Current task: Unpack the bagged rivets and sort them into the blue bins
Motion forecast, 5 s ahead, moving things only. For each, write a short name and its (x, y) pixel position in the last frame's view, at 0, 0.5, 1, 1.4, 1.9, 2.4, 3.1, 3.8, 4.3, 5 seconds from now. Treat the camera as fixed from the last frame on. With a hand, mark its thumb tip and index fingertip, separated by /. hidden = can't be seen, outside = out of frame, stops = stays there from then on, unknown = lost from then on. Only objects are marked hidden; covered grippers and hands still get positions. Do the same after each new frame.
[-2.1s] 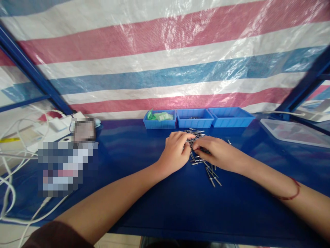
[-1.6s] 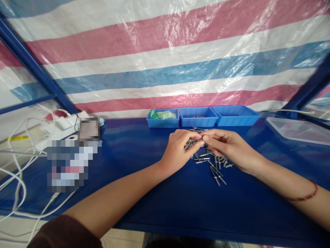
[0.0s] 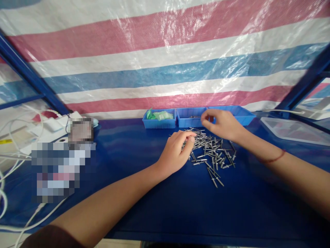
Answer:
silver blind rivet: hidden (201, 142) (198, 140) (198, 137) (203, 126) hidden hidden hidden hidden hidden
silver blind rivet: hidden hidden hidden hidden hidden hidden (205, 147) (200, 139) (198, 139) (205, 103)
right hand: (203, 122)/(201, 124) (203, 144)/(203, 147) (198, 141)/(198, 146) (201, 141)/(200, 137) (203, 125)/(203, 126) (203, 116)/(202, 118) (207, 148)/(207, 151) (202, 140)/(200, 144) (202, 143)/(199, 139) (204, 104)/(204, 107)

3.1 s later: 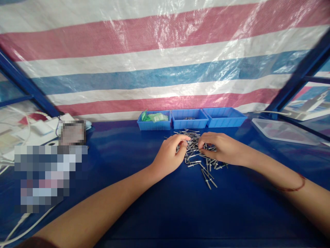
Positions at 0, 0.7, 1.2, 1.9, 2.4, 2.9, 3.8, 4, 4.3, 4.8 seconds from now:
silver blind rivet: (199, 148) (194, 141) (192, 141) (199, 105) hidden hidden hidden hidden hidden hidden
silver blind rivet: hidden hidden hidden hidden hidden hidden (201, 147) (196, 147) (195, 146) (194, 144)
left hand: (184, 143)/(191, 141) (190, 144)/(190, 143) (188, 142)/(190, 143) (186, 141)/(191, 140) (185, 141)/(191, 141) (186, 141)/(191, 141) (190, 147)/(192, 143) (194, 151)/(193, 147) (193, 148)/(192, 148) (190, 144)/(192, 145)
right hand: (201, 150)/(200, 152) (195, 142)/(194, 146) (195, 146)/(192, 141) (198, 106)/(198, 108) (203, 148)/(202, 149) (204, 154)/(197, 154) (204, 149)/(201, 151) (198, 150)/(198, 151) (196, 149)/(195, 147) (200, 149)/(197, 145)

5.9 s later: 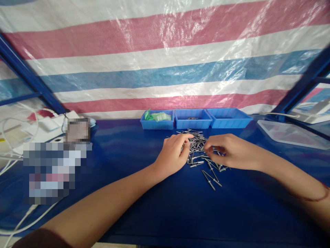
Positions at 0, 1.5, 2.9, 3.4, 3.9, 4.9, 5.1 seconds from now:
silver blind rivet: hidden (197, 144) (197, 115) hidden hidden hidden hidden
silver blind rivet: hidden hidden hidden hidden (206, 155) (199, 143) (199, 144)
left hand: (188, 144)/(193, 138) (196, 147)/(195, 146) (193, 145)/(196, 140) (191, 146)/(196, 143) (192, 146)/(197, 143) (194, 145)/(194, 146) (195, 145)/(196, 146)
right hand: (209, 153)/(208, 157) (197, 148)/(197, 150) (200, 115)/(200, 117) (202, 131)/(201, 135) (208, 158)/(208, 160) (202, 149)/(202, 144) (204, 151)/(201, 146)

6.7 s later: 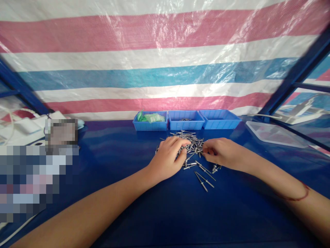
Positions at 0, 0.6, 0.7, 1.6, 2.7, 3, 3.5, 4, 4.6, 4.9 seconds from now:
silver blind rivet: hidden (202, 148) (197, 146) (192, 146) hidden hidden hidden hidden hidden hidden
silver blind rivet: hidden hidden hidden hidden hidden (213, 156) (196, 138) (189, 143) (195, 132) hidden
left hand: (184, 149)/(191, 145) (186, 150)/(191, 146) (189, 152)/(191, 147) (188, 148)/(188, 149) (186, 148)/(190, 145) (186, 148)/(190, 146) (187, 149)/(189, 141) (185, 146)/(187, 146) (184, 144)/(187, 137) (184, 146)/(188, 142)
right hand: (206, 155)/(208, 158) (205, 153)/(206, 156) (200, 152)/(202, 155) (196, 151)/(194, 148) (233, 157)/(228, 157) (219, 155)/(213, 156) (200, 142)/(199, 146) (189, 147)/(188, 149) (198, 132)/(199, 135) (192, 112)/(193, 113)

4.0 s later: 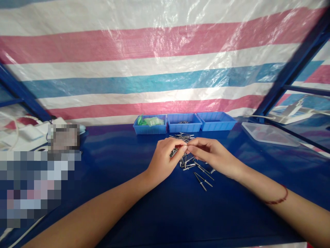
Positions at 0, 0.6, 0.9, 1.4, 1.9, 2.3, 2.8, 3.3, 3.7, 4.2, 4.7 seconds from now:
silver blind rivet: (187, 145) (192, 134) hidden hidden hidden hidden hidden hidden hidden hidden hidden
silver blind rivet: hidden hidden hidden hidden (199, 146) (196, 140) (189, 146) (190, 148) (188, 114) hidden hidden
left hand: (184, 148)/(186, 147) (183, 146)/(186, 139) (183, 147)/(187, 143) (184, 147)/(188, 148) (185, 148)/(189, 148) (187, 152)/(188, 147) (186, 149)/(186, 149) (186, 149)/(189, 149) (183, 148)/(187, 141) (183, 149)/(188, 142) (184, 149)/(189, 145)
right hand: (188, 148)/(186, 151) (195, 134)/(196, 137) (189, 115)/(190, 116) (211, 158)/(206, 162) (203, 149)/(201, 151) (198, 142)/(197, 141) (190, 149)/(189, 152) (195, 153)/(192, 151) (191, 117)/(188, 116) (205, 147)/(200, 150) (199, 151)/(195, 153)

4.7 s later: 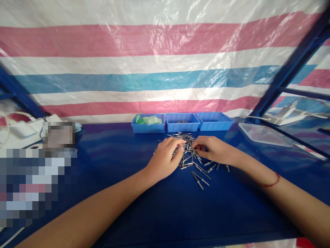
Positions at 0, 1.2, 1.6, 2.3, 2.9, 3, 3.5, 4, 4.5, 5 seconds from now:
silver blind rivet: (193, 148) (186, 146) (186, 145) (192, 111) hidden hidden hidden hidden hidden hidden
silver blind rivet: hidden hidden hidden hidden hidden hidden (189, 154) (192, 148) (186, 146) (186, 143)
right hand: (197, 150)/(193, 152) (186, 148)/(188, 151) (186, 146)/(187, 151) (192, 115)/(193, 116) (197, 158)/(193, 160) (197, 158)/(193, 161) (193, 155)/(190, 158) (195, 149)/(196, 153) (187, 149)/(188, 152) (189, 146)/(187, 143)

